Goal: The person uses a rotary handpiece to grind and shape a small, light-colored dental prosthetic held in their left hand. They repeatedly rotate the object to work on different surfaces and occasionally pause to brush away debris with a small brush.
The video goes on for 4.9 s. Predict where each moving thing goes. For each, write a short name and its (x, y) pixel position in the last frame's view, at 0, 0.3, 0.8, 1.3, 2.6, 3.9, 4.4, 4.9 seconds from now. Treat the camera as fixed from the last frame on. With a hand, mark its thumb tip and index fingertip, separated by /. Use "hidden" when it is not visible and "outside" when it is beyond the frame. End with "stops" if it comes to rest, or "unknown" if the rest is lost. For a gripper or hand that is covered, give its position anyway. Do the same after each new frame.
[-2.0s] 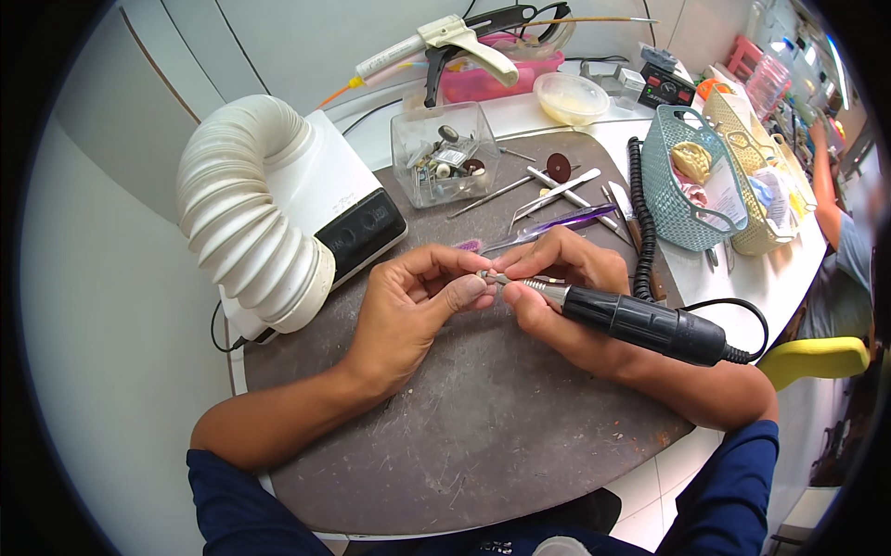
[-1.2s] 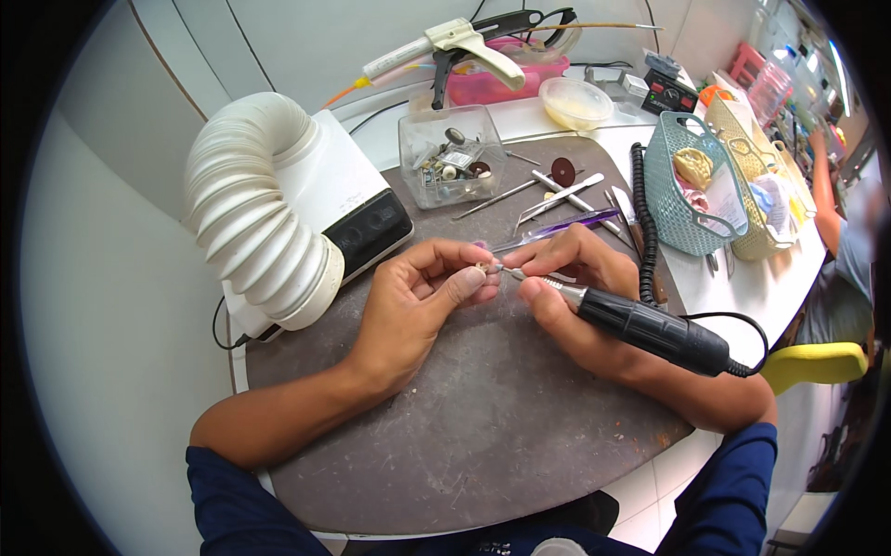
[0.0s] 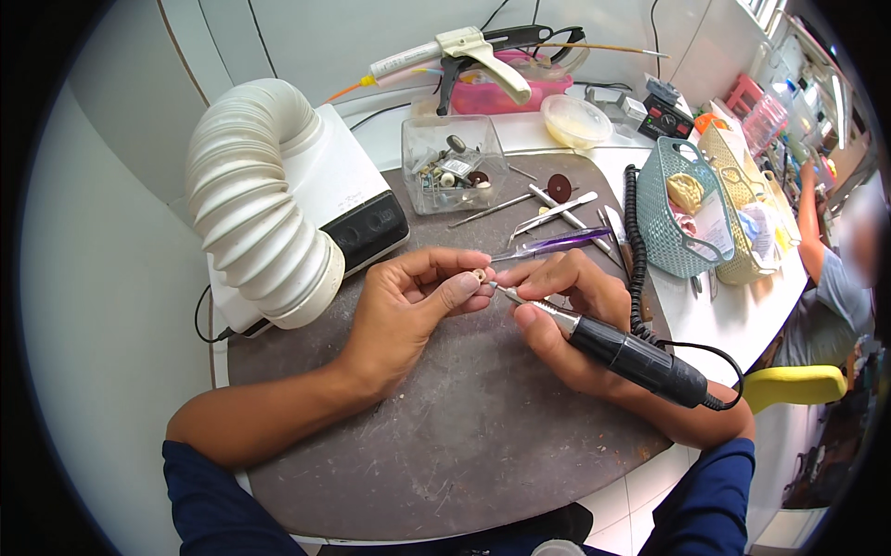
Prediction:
black rotary handpiece: (617, 350) (617, 346) (611, 347) (610, 344) (614, 340) (618, 342) (606, 368) (601, 368)
left hand: (474, 280)/(485, 262) (476, 279)/(488, 268) (476, 282)/(484, 275) (474, 280)/(484, 274) (475, 281)/(491, 272) (476, 276)/(490, 266) (480, 286)/(499, 276) (478, 283)/(495, 277)

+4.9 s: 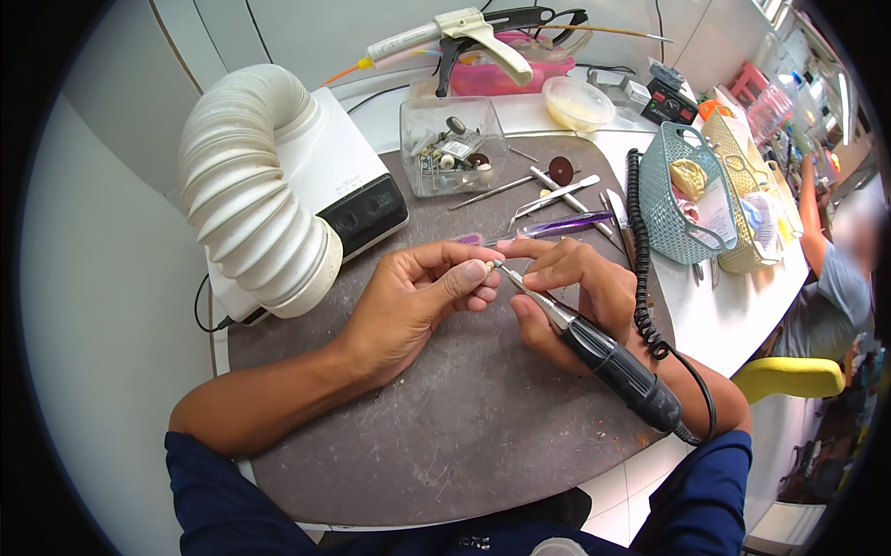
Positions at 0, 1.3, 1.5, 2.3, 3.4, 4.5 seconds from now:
black rotary handpiece: (603, 354) (608, 338) (606, 307) (590, 291) (563, 291) (536, 308)
small light-colored dental prosthetic: (490, 267) (503, 284) hidden hidden hidden (361, 277)
left hand: (479, 267)/(496, 260) (495, 287)/(507, 280) (490, 299)/(491, 286) (402, 279)/(401, 271) (409, 292)/(407, 288) (355, 282)/(365, 266)
right hand: (517, 298)/(532, 281) (524, 284)/(540, 264) (522, 254)/(538, 241) (518, 253)/(533, 242) (497, 263)/(514, 248) (426, 257)/(445, 243)

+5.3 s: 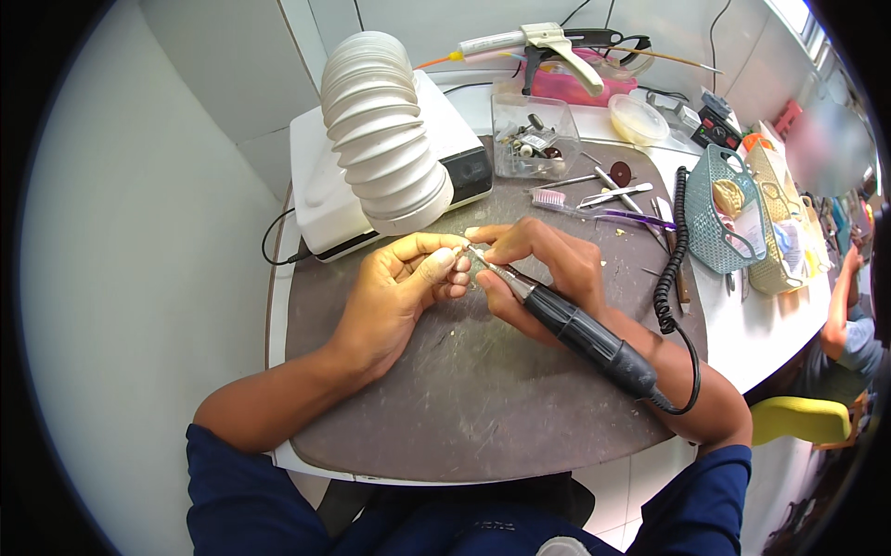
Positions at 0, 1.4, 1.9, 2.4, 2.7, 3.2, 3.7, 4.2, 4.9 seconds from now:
black rotary handpiece: (571, 325) (565, 327) (563, 330) (564, 330) (567, 328) (566, 329) (565, 329) (563, 333) (567, 352)
right hand: (489, 274)/(503, 256) (483, 281)/(493, 259) (484, 282)/(492, 257) (485, 281)/(493, 257) (487, 278)/(497, 256) (486, 280)/(493, 257) (481, 282)/(491, 260) (479, 284)/(490, 263) (482, 294)/(494, 280)

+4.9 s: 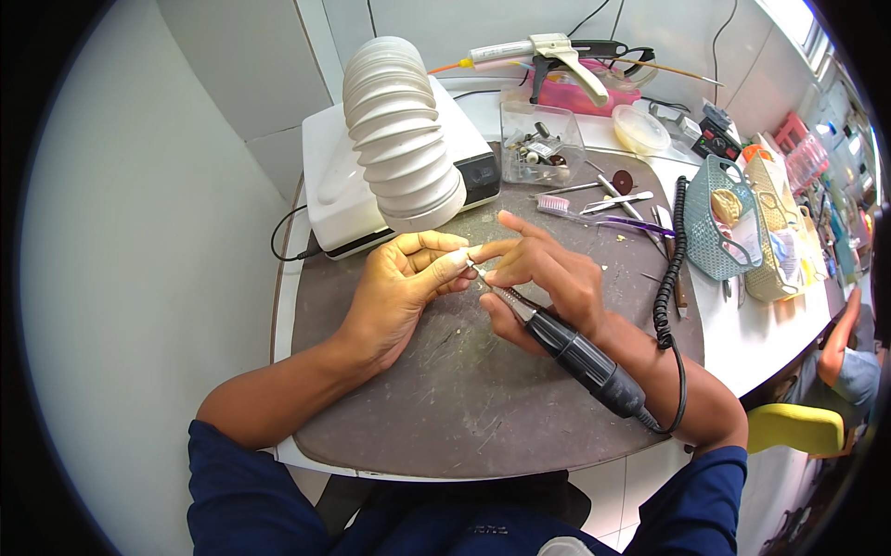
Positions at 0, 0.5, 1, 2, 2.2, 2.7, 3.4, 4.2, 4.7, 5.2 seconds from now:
black rotary handpiece: (569, 349) (571, 346) (576, 323) (572, 328) (571, 330) (574, 327) (570, 332) (571, 329) stops
right hand: (489, 292)/(502, 279) (491, 288)/(505, 274) (500, 268)/(511, 251) (492, 278)/(499, 259) (491, 279)/(499, 261) (496, 274)/(504, 254) stops

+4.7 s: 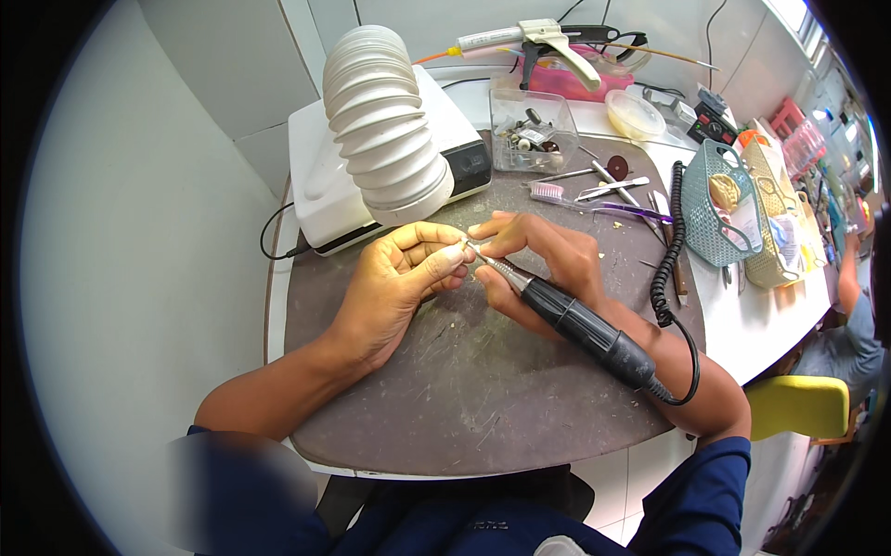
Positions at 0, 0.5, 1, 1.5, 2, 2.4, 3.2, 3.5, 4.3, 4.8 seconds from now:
black rotary handpiece: (569, 317) (572, 315) (570, 319) (569, 321) (571, 324) (566, 340) (564, 340) (569, 330) (566, 326) (583, 297)
right hand: (486, 272)/(494, 248) (490, 269)/(496, 245) (485, 273)/(492, 249) (489, 274)/(493, 251) (486, 272)/(499, 254) (480, 287)/(495, 272) (482, 285)/(494, 268) (487, 275)/(499, 255) (486, 269)/(497, 249) (495, 250)/(508, 231)

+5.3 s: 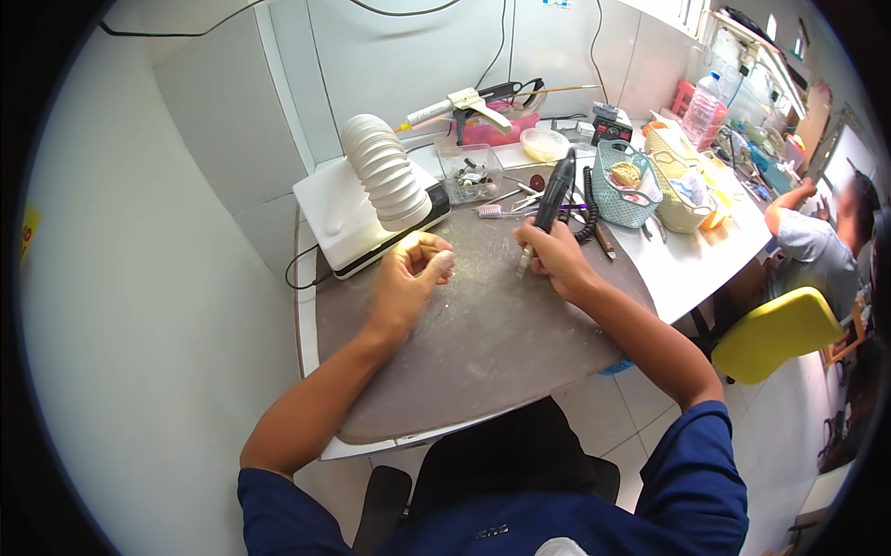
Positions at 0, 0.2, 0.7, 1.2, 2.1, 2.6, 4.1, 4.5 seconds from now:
black rotary handpiece: (551, 202) (544, 251) (538, 280) stops
small light-colored dental prosthetic: (452, 254) (472, 268) (460, 260) (466, 232) (460, 236) (460, 245) (456, 236) (463, 242)
purple toothbrush: (523, 213) (523, 213) (523, 213) (524, 201) (526, 205) (497, 230) (520, 220) (509, 217)
left hand: (452, 253)/(450, 251) (471, 271)/(470, 269) (456, 262)/(459, 261) (466, 238)/(465, 229) (456, 239)/(456, 236) (456, 244)/(461, 238) (461, 242)/(455, 238) (466, 248)/(464, 243)
right hand: (517, 232)/(526, 241) (548, 279)/(555, 273) (547, 215)/(555, 206) (538, 209)/(540, 199) (540, 217)/(535, 203) (514, 239)/(510, 224) (540, 230)/(534, 218) (529, 231)/(523, 216)

